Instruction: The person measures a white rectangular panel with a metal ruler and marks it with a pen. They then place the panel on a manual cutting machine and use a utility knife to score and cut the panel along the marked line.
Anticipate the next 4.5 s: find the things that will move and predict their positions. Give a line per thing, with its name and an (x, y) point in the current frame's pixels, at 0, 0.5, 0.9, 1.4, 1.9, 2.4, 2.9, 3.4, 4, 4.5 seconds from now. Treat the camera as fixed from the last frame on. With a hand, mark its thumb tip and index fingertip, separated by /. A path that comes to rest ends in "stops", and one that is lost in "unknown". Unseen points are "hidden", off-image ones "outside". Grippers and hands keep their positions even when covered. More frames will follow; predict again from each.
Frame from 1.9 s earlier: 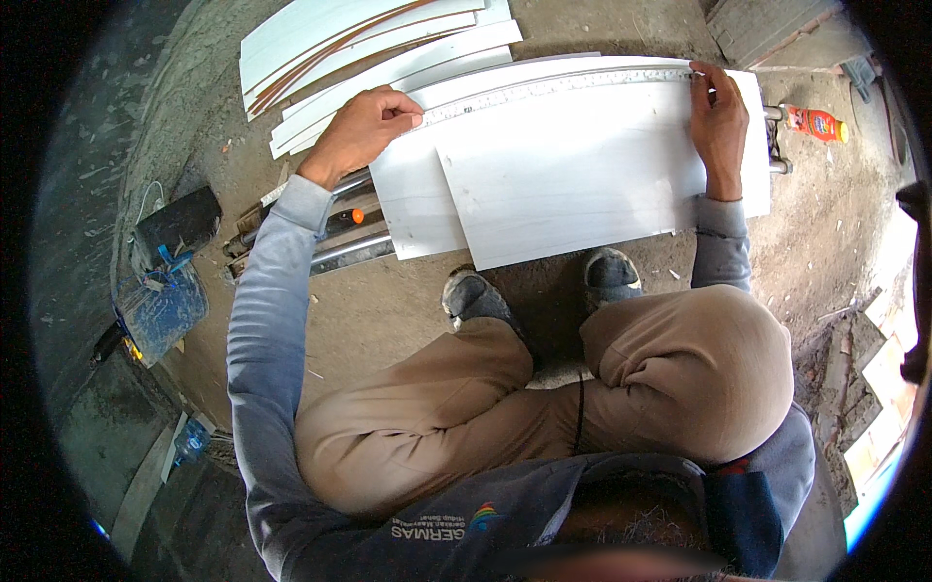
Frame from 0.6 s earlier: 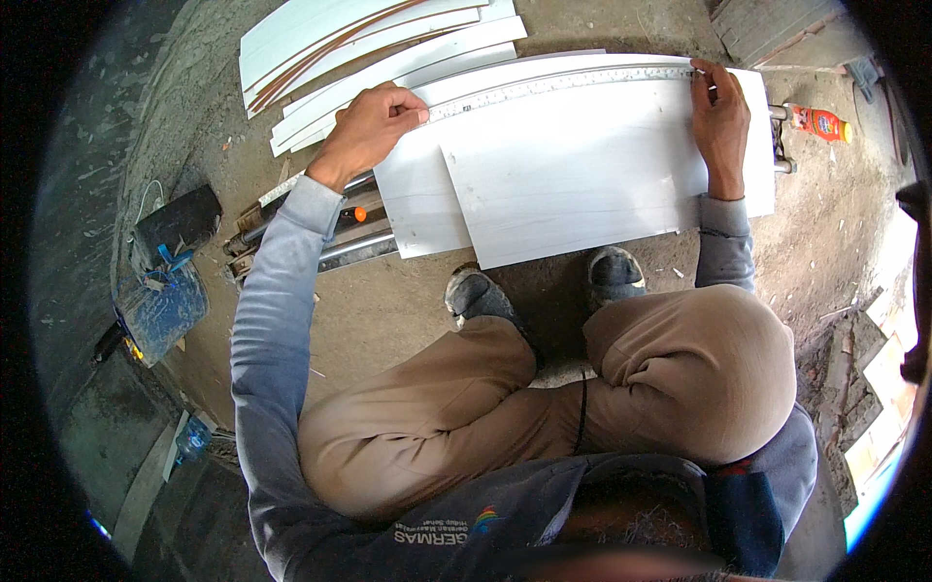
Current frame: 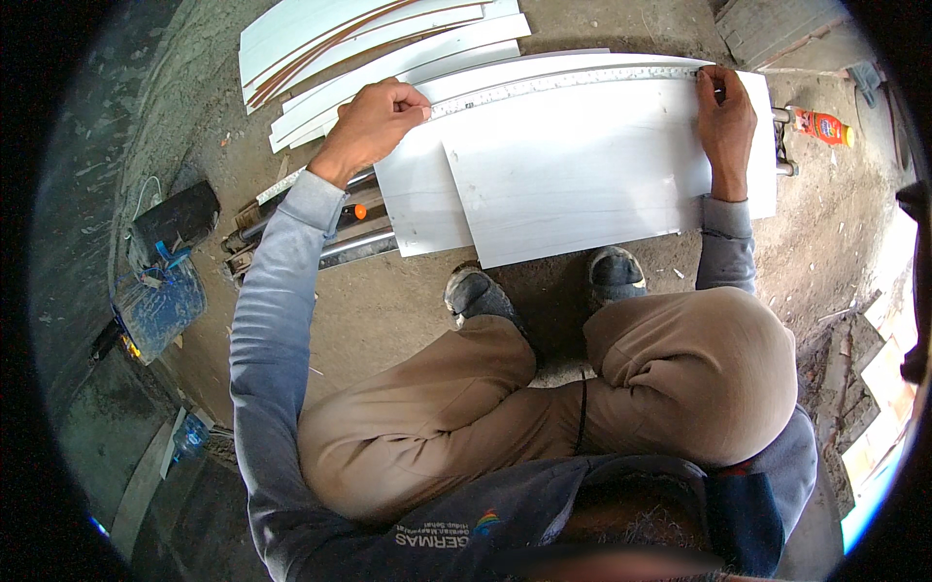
metal measuring tape strip: (485, 97) (483, 98) (479, 106) (478, 114) (479, 116) (479, 115) (512, 98) (514, 93) (511, 90) (490, 96)
left hand: (428, 112)/(422, 113) (428, 112)/(423, 110) (430, 114)/(426, 115) (433, 116)/(425, 119) (431, 119)/(424, 120) (430, 118)/(423, 120) (417, 122)/(412, 122) (410, 122)/(407, 120) (413, 114)/(406, 116) (419, 114)/(413, 112)
right hand: (703, 74)/(707, 73) (705, 74)/(709, 78) (710, 78)/(714, 82) (715, 82)/(720, 86) (716, 85)/(720, 89) (716, 83)/(719, 87) (704, 88)/(708, 89) stops

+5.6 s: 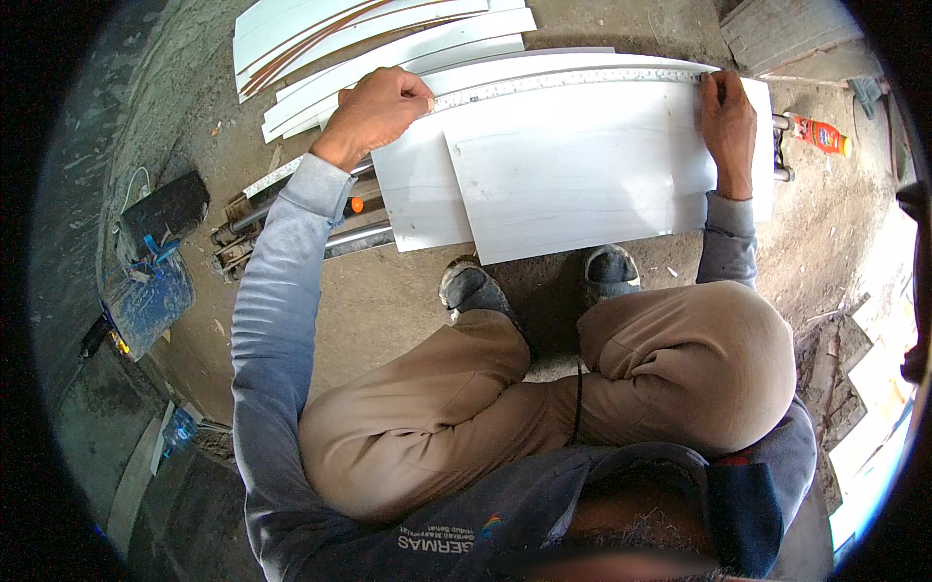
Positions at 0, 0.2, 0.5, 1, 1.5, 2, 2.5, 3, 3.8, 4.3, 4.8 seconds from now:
metal measuring tape strip: (486, 92) (492, 89) (485, 92) (483, 94) (480, 91) (480, 88) (489, 87) (514, 238) (506, 223) stops
left hand: (427, 106)/(421, 103) (421, 105)/(413, 100) (420, 105)/(413, 103) (418, 104)/(414, 104) (418, 104)/(414, 104) (417, 105)/(412, 104) (413, 109)/(410, 105) (464, 271)/(459, 266) (467, 249)/(459, 246) stops
right hand: (706, 77)/(712, 83) (705, 78)/(711, 85) (705, 78)/(713, 84) (706, 79)/(712, 86) (706, 77)/(712, 81) (706, 73)/(711, 80) (747, 110)/(752, 116) (720, 222)/(723, 219) (716, 215)/(717, 215) stops

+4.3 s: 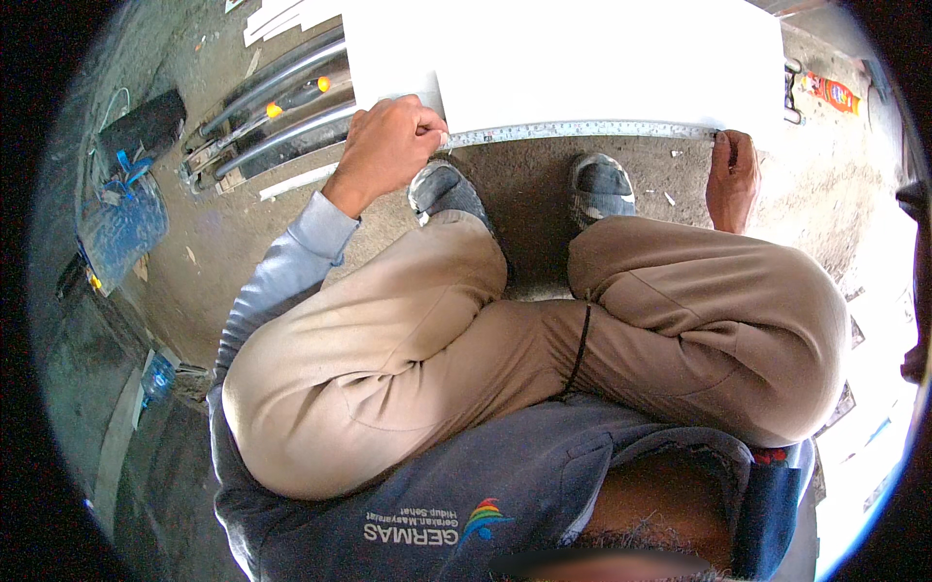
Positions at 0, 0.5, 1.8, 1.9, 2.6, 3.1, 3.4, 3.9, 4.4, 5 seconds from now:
metal measuring tape strip: (492, 135) (491, 135) (506, 137) (504, 138) (508, 134) (507, 136) (498, 184) (461, 204) stops
white rectangular panel: (603, 58) (603, 58) (603, 58) (603, 58) (603, 58) (603, 58) (603, 58) (608, 52) (615, 52) outside
left hand: (442, 136)/(435, 132) (444, 138)/(436, 134) (432, 145)/(423, 144) (431, 144)/(423, 143) (433, 137)/(423, 135) (432, 136)/(424, 136) (396, 185)/(395, 177) (436, 170)/(439, 165) (450, 139)/(462, 136) (251, 11)/(261, 12)
right hand: (723, 137)/(723, 139) (723, 137)/(723, 139) (719, 135)/(719, 140) (718, 137)/(718, 143) (720, 135)/(721, 142) (719, 134)/(719, 140) (687, 174)/(685, 180) (778, 132)/(778, 134) (784, 114)/(764, 118) outside

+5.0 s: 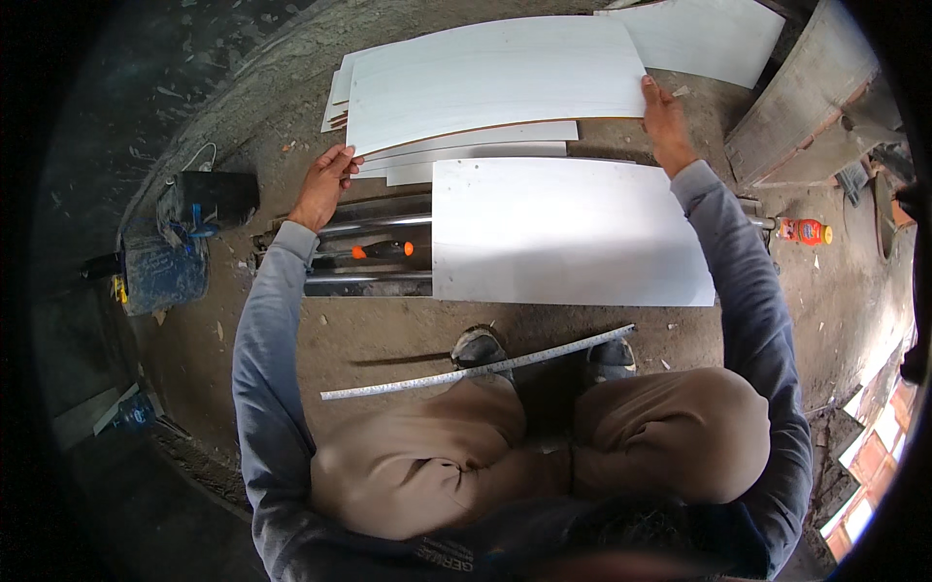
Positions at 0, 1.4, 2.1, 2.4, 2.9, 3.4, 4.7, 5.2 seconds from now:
white rectangular panel: (495, 80) (478, 70) stops
white rectangular panel: (571, 230) (571, 230) (570, 192) (630, 195) (624, 248) (623, 258) (594, 236) (592, 240)
left hand: (352, 148)/(358, 151) (471, 290)/(493, 324) (401, 215)/(432, 207) (469, 139)/(494, 148) (613, 166)/(576, 179) (609, 181)/(573, 194) (612, 311)/(624, 315) (605, 310)/(614, 316)
right hand: (647, 75)/(636, 88) (617, 168)/(615, 159) (658, 153)/(646, 139) (769, 209)/(726, 190) (642, 311)/(620, 313) (635, 315)/(616, 316) (587, 164)/(595, 159) (570, 173)/(578, 168)

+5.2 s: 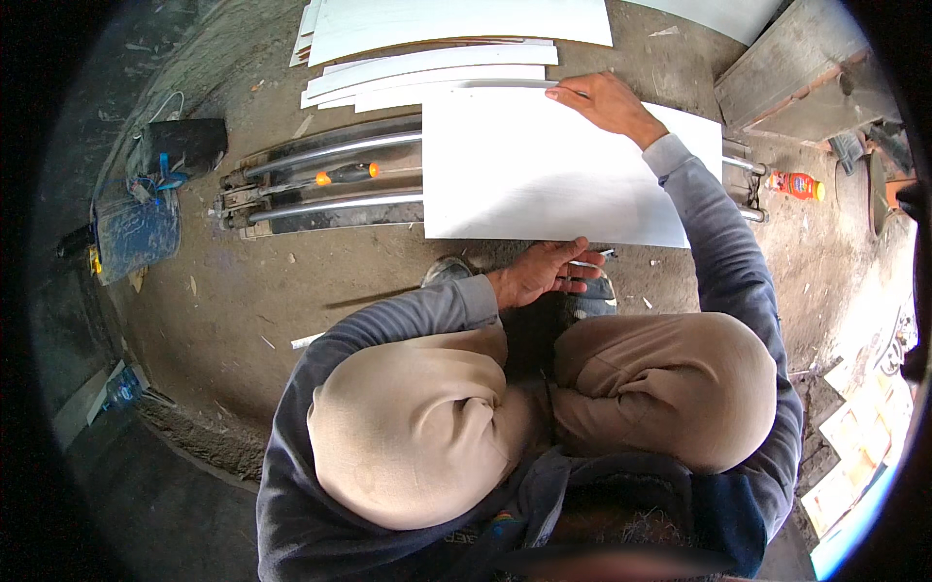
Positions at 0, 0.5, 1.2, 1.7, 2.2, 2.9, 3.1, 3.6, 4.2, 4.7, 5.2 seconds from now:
metal measuring tape strip: (581, 263) (571, 263) (553, 301) (753, 267) (753, 278) (752, 291) (752, 292) (753, 309) (721, 264) (640, 216) (691, 108)
left hand: (585, 238)/(595, 247) (562, 268)/(550, 266) (533, 312)/(528, 307) (553, 233)/(566, 197) (510, 174)/(527, 180) (458, 217)/(463, 189) (457, 214)/(460, 188) (502, 188)/(511, 177) (543, 246)/(545, 234) (487, 191)/(486, 187) (514, 103)/(512, 100)
right hand: (549, 96)/(557, 94) (586, 99)/(589, 80) (597, 308)/(589, 307) (898, 254)/(892, 229) unknown

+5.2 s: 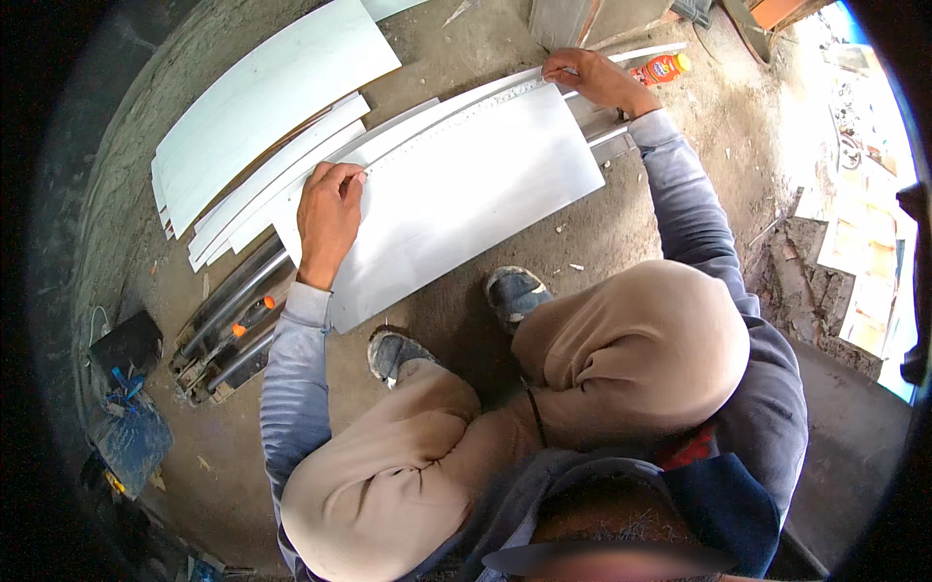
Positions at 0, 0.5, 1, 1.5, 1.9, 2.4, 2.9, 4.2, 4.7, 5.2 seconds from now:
metal measuring tape strip: (502, 93) (495, 97) (489, 101) (462, 99) (507, 111) (509, 106) (512, 111) (513, 110) (508, 108) (506, 104)
left hand: (359, 176)/(357, 174) (346, 169)/(346, 166) (387, 146)/(389, 149) (338, 163)/(341, 158) (347, 176)/(347, 174) (352, 181)/(348, 179) (352, 184)/(350, 186) (359, 186)/(358, 182) (358, 187)/(357, 180) (351, 183)/(348, 176)
right hand: (552, 77)/(550, 75) (552, 79)/(549, 75) (619, 77)/(610, 62) (571, 78)/(558, 60) (606, 82)/(606, 81) (581, 83)/(579, 79) (579, 82)/(576, 77) (580, 87)/(577, 84) (579, 82)/(577, 81) (574, 80)/(569, 78)

